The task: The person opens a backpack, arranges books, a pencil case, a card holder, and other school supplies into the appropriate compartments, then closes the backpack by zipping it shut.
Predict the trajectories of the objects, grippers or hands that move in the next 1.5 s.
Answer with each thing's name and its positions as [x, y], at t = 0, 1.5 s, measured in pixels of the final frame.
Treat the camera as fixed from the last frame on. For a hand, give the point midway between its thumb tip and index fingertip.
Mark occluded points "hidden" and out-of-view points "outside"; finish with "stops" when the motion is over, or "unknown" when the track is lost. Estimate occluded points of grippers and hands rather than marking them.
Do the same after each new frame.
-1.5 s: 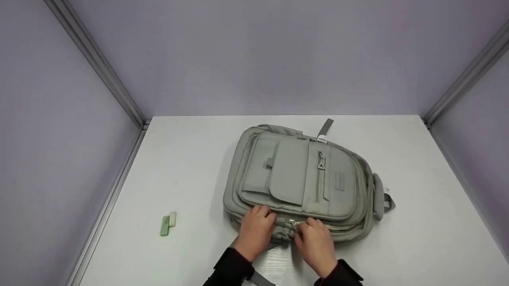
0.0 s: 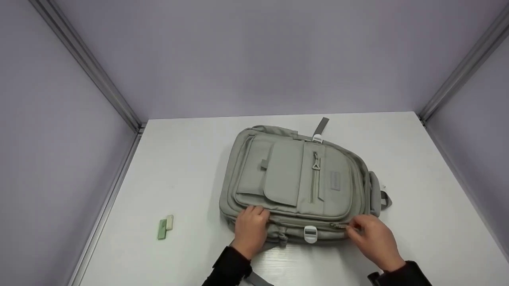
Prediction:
right hand: [348, 227] [314, 234]

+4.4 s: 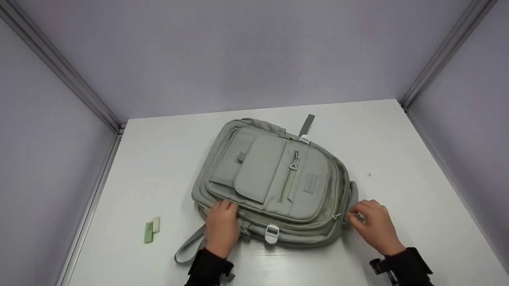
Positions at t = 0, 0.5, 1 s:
left hand: [238, 211] [319, 226] [325, 223]

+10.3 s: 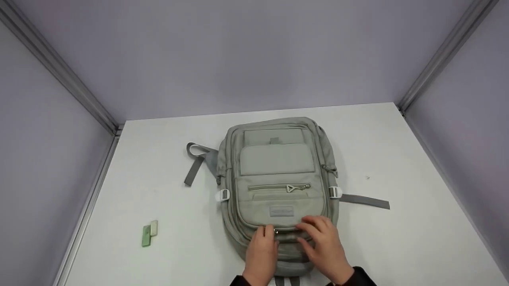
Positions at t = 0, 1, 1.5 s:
left hand: [275, 236] [228, 209] [223, 173]

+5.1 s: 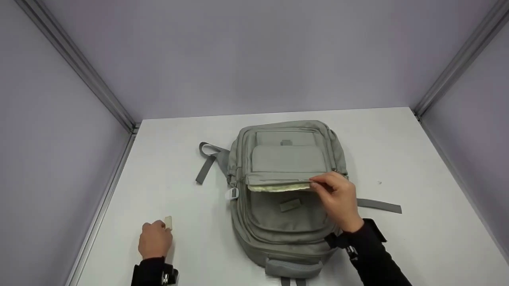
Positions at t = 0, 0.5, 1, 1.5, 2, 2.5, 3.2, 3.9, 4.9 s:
cream eraser: [168, 223] [172, 223] [248, 204] [268, 197] hidden hidden hidden hidden hidden
left hand: [167, 226] [174, 228] [245, 205] [265, 197] [231, 183] [241, 181] [242, 212] [279, 241] [274, 228]
right hand: [310, 180] [311, 180] [311, 178] [311, 180] [308, 208] [303, 226] [302, 228] [302, 227] [286, 246]

